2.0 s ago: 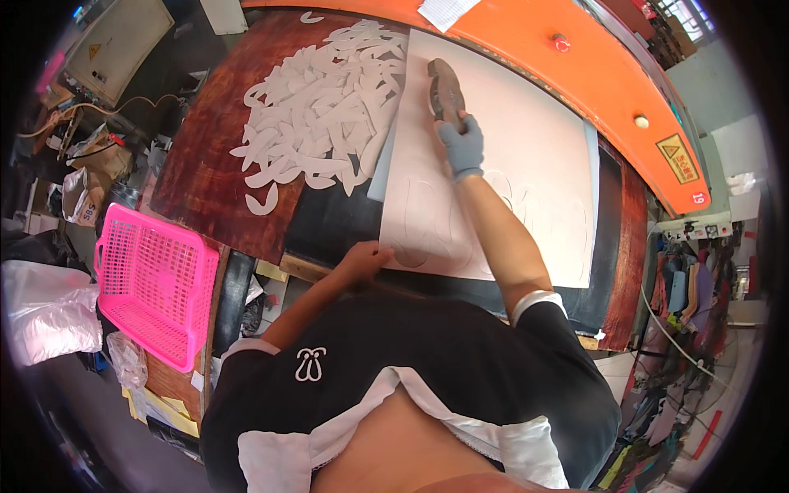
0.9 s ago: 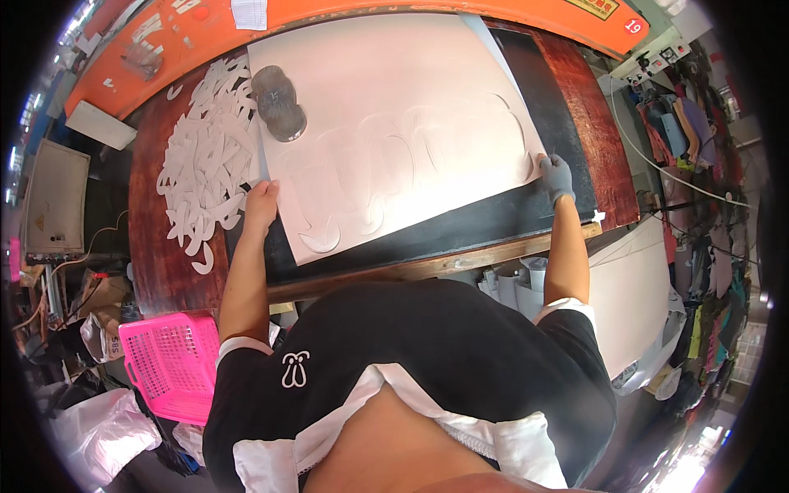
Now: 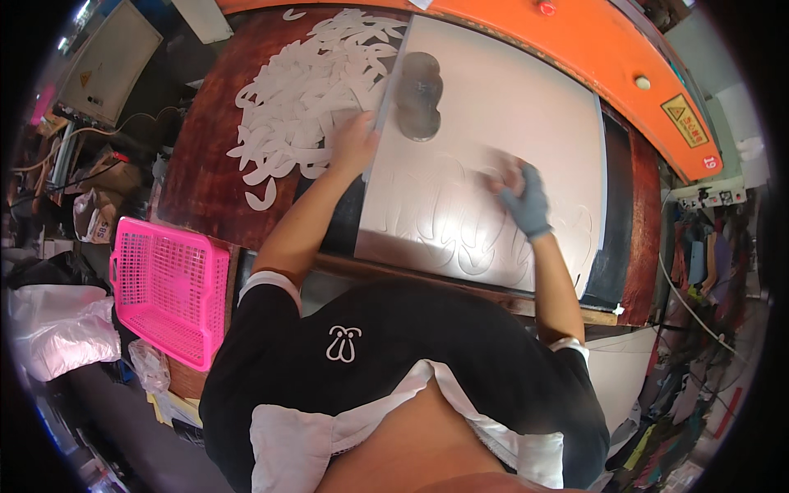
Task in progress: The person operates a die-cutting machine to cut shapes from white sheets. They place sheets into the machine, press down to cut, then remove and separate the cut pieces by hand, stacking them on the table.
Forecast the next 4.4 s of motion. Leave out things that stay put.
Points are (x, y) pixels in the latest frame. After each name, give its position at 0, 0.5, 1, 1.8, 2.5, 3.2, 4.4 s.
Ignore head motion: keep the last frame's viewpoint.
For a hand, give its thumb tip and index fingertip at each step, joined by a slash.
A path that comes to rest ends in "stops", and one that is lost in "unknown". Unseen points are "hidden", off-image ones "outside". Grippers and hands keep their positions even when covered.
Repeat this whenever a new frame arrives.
shoe-shaped metal cutting die: (419, 96) (412, 92) (416, 91) (433, 88) stops
red-brown sliding press table with black mat: (419, 154) (419, 154) (419, 154) (419, 154) (441, 146) (472, 148) (471, 143)
left hand: (377, 136)/(372, 121) (389, 85)/(386, 69) (413, 53)/(418, 50) (358, 131)/(359, 123) (386, 225)/(376, 232) (390, 124)/(376, 134) (409, 162)/(396, 168)
right hand: (501, 188)/(521, 165) (416, 146)/(434, 113) (416, 147)/(433, 111) (466, 195)/(484, 168) (544, 263)/(545, 269) (675, 174)/(668, 173) (582, 225)/(582, 227)

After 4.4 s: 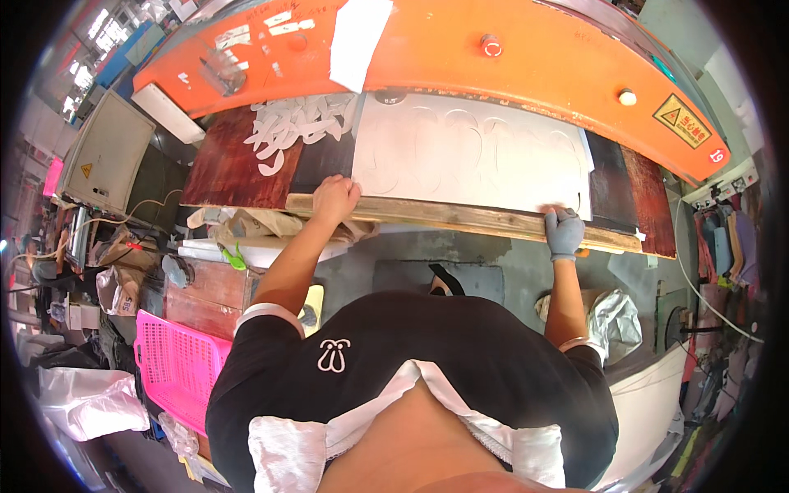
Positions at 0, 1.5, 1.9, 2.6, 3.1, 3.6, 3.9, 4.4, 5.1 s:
shoe-shaped metal cutting die: (390, 95) (416, 125) (419, 134) (403, 118) stops
red-brown sliding press table with black mat: (425, 158) (377, 169) (377, 169) (386, 171) (393, 191) (455, 124) (482, 108) (509, 122) (398, 169)
left hand: (355, 187)/(346, 195) (348, 266)/(336, 272) (346, 273)/(333, 279) (341, 259)/(329, 265) (324, 251)/(311, 260) (347, 115)/(339, 126) (367, 81)/(356, 89) (375, 87)/(364, 97) (327, 193)/(322, 199)
right hand: (549, 212)/(551, 214) (401, 162)/(424, 137) (404, 170)/(429, 145) (448, 268)/(452, 266) (436, 271)/(443, 277) (611, 88)/(608, 93) (620, 78)/(615, 81) (534, 114)/(538, 117) (485, 211)/(486, 214)

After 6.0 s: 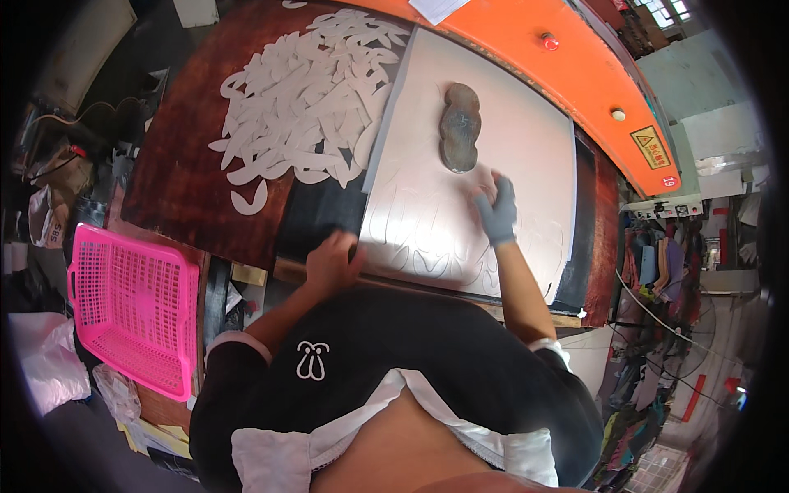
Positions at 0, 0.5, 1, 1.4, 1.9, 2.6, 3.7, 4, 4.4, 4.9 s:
shoe-shaped metal cutting die: (460, 127) (472, 115) (544, 160) (546, 166) stops
large white sheet: (478, 170) (478, 170) (478, 168) (501, 190) (532, 210) (536, 195) (522, 188) (525, 186) (531, 180) (537, 180)
left hand: (364, 248)/(354, 242) (365, 206)/(359, 189) (379, 199)/(371, 184) (399, 207)/(389, 197) (464, 213)/(462, 206) (463, 208)/(458, 200) (527, 214)/(524, 211) (497, 123)/(497, 127) (511, 120)/(508, 122) (525, 129)/(519, 125)
right hand: (476, 192)/(492, 177) (475, 144)/(478, 135) (535, 177)/(550, 172) (504, 232)/(516, 218) (510, 246)/(512, 225) (478, 239)/(485, 207) (513, 128)/(503, 124) (522, 138)/(520, 125) (523, 157)/(519, 144) (532, 153)/(525, 148)

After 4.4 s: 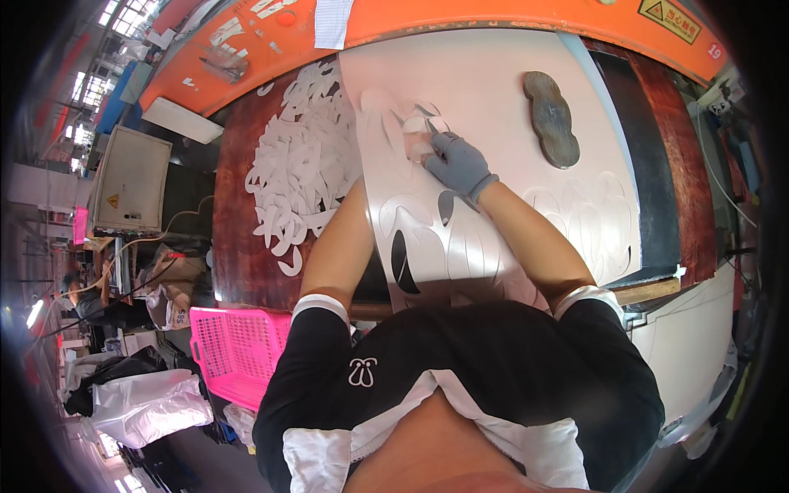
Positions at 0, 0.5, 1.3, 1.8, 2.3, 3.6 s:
large white sheet: (493, 160) (500, 158) (492, 162) (485, 168) (485, 154) (475, 149)
left hand: (401, 124)/(414, 121) (412, 127)/(419, 120) (366, 163)/(358, 148) (364, 120)/(371, 115) (369, 106)/(376, 102) (370, 125)/(370, 108)
right hand: (427, 157)/(428, 142) (431, 148)/(441, 139) (429, 144)/(428, 141) (418, 146)/(424, 125) (404, 109)/(397, 104) (380, 143)/(390, 119)

